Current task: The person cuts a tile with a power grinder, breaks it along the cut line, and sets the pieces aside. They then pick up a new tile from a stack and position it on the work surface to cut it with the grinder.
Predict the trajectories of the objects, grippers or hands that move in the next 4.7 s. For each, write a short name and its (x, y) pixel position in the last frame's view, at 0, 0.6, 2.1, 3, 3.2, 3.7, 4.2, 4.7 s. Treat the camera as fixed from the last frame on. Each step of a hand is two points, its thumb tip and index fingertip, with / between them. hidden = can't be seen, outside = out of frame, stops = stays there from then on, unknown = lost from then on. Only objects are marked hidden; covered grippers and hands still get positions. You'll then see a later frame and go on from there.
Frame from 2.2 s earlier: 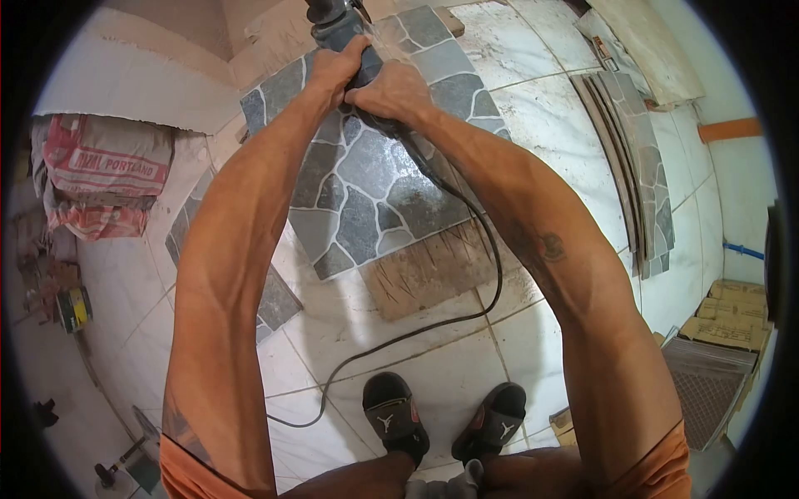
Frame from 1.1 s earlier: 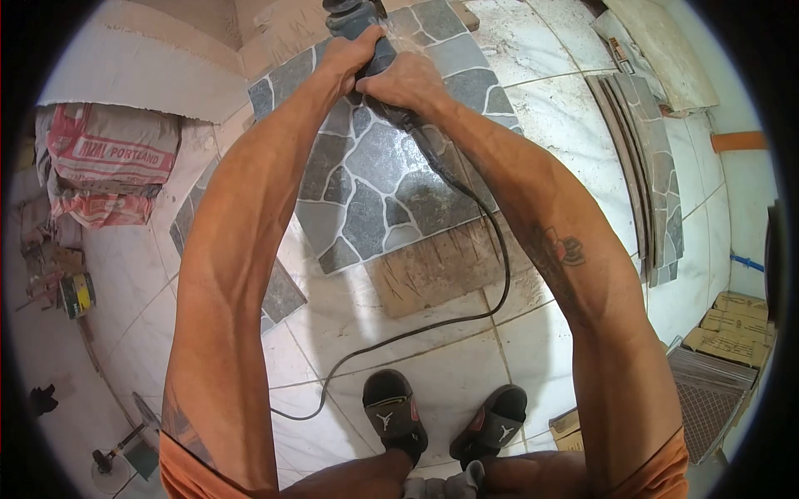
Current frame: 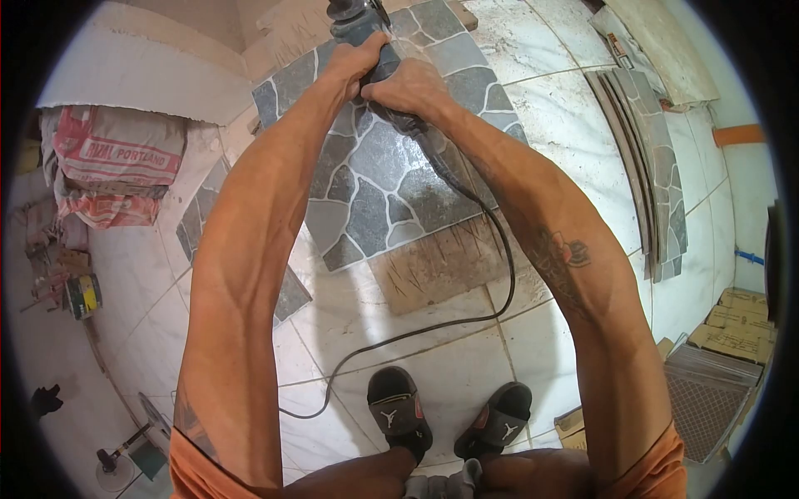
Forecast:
corded angle grinder: (375, 52) (379, 61) (390, 77) (400, 88) (402, 93) (406, 96) (410, 103) (416, 113)
left hand: (388, 37)/(379, 55) (394, 45)/(388, 61) (407, 69)/(399, 86) (419, 85)/(406, 102) (419, 90)/(407, 109) (425, 94)/(410, 114) (428, 101)/(416, 120) (432, 111)/(422, 130)
right hand: (367, 92)/(401, 88) (373, 102)/(405, 100) (400, 135)/(420, 127) (401, 153)/(429, 144) (405, 158)/(432, 148) (409, 162)/(434, 151) (420, 172)/(440, 153) (415, 182)/(442, 167)

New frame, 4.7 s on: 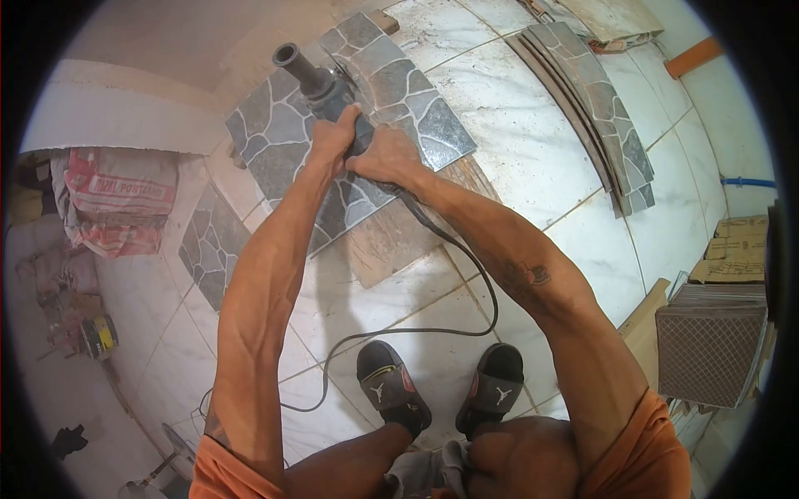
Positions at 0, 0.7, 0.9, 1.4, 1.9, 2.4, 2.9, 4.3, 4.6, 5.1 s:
corded angle grinder: (345, 110) (352, 120) (354, 122) (358, 130) (365, 140) (368, 145) (371, 149) (384, 172) (387, 177) (395, 187)
left hand: (356, 105)/(356, 123) (366, 114)/(364, 131) (367, 119)/(367, 137) (373, 126)/(374, 146) (382, 138)/(382, 155) (386, 143)/(386, 159) (388, 150)/(383, 161) (407, 173)/(405, 185) (411, 181)/(408, 191) (417, 192)/(413, 205)
right hand: (352, 164)/(379, 149) (358, 174)/(388, 154) (360, 176)/(390, 157) (367, 189)/(396, 168) (381, 200)/(407, 175) (384, 209)/(411, 179) (386, 216)/(413, 186) (401, 240)/(428, 212) (404, 244)/(432, 215) (417, 256)/(441, 226)

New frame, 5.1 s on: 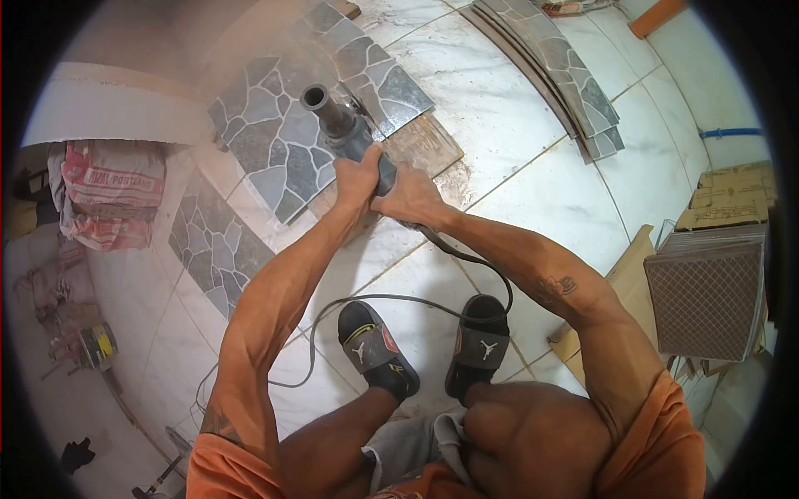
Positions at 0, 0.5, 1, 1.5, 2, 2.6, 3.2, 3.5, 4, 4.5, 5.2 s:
corded angle grinder: (357, 143) (361, 150) (366, 157) (372, 162) (377, 169) (357, 154) (333, 77) (374, 48) (425, 18) outside outside
left hand: (378, 146)/(377, 161) (379, 150)/(379, 166) (388, 158)/(388, 170) (393, 163)/(393, 172) (398, 169)/(398, 180) (361, 139)/(363, 151) (377, 65)/(378, 77) (430, 46)/(436, 69) (396, 109)/(379, 105) (321, 187)/(305, 143) (324, 191)/(304, 142)
right hand: (381, 203)/(405, 176) (387, 210)/(412, 183) (393, 218)/(416, 190) (398, 222)/(418, 197) (398, 227)/(423, 202) (362, 208)/(374, 195) (365, 133)/(393, 128) (409, 116)/(445, 114) (454, 70)/(480, 68) (457, 33)/(469, 29) (414, 33)/(431, 18)

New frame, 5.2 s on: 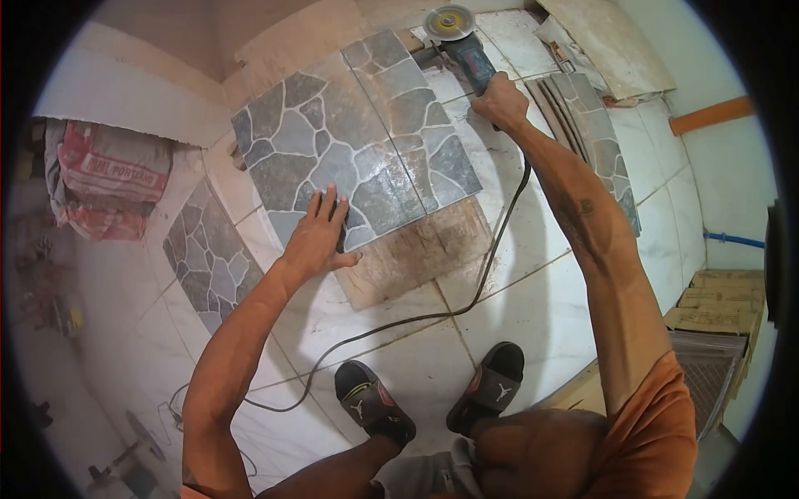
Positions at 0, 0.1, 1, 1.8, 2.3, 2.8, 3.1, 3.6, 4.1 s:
corded angle grinder: (472, 62) (469, 65) (461, 77) (468, 88) stops
narrow gray stone-pattern tile strip: (415, 117) (415, 117) (415, 117) (408, 113) (406, 111) (419, 112) (518, 111) (606, 160) (605, 164)
left hand: (355, 259)/(341, 198) (354, 259)/(340, 198) (353, 262)/(340, 199) (352, 265)/(340, 201) (353, 265)/(341, 200) (353, 265)/(339, 201) (350, 265)/(340, 200) (348, 264)/(340, 199) (337, 243)/(328, 196)
right hand: (483, 103)/(501, 88) (478, 106)/(497, 91) (464, 114)/(493, 102) (447, 175)/(474, 159) (444, 167)/(458, 156) (476, 151)/(479, 144) (584, 175)/(582, 186) (641, 215)/(639, 223) (641, 205)/(636, 214)

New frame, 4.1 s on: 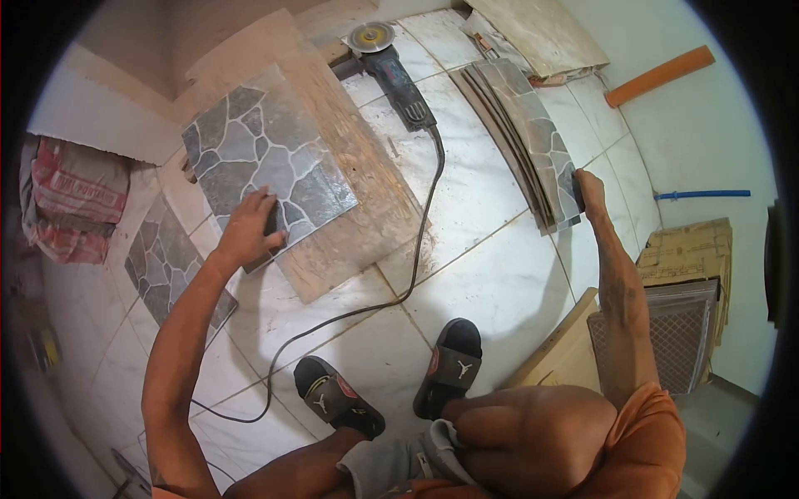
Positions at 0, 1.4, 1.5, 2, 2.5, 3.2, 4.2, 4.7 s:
gray stone-pattern tile (main piece): (267, 160) (254, 166) (249, 163) (218, 200) (173, 287) (173, 287) (190, 283) (190, 283)
left hand: (279, 237)/(269, 195) (186, 210)/(203, 216) (179, 207)/(195, 214) (165, 246)/(176, 254) (153, 335)/(163, 343) (160, 334)/(165, 341) (242, 197)/(242, 204) (390, 224)/(385, 223)
right hand: (575, 169)/(572, 180) (384, 170)/(384, 176) (325, 183)/(331, 194) (285, 245)/(284, 253) (221, 321)/(239, 328) (231, 317)/(242, 307) (461, 236)/(466, 234) (692, 335)/(708, 332)

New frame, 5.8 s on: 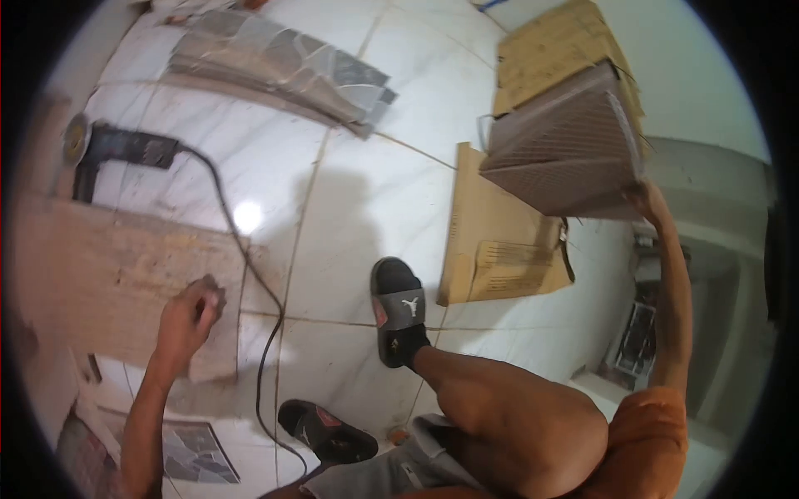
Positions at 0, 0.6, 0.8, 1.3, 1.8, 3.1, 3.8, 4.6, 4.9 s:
full stone-pattern tile with brown grid back: (572, 185) (596, 213) (510, 186) hidden hidden (125, 475) outside (101, 407) (98, 373)
left hand: (213, 300)/(211, 300) (232, 327)/(227, 322) (255, 370)/(241, 343) outside/(104, 487) unknown
right hand: (630, 191)/(631, 179) (687, 258)/(694, 248) (729, 321)/(740, 286) unknown

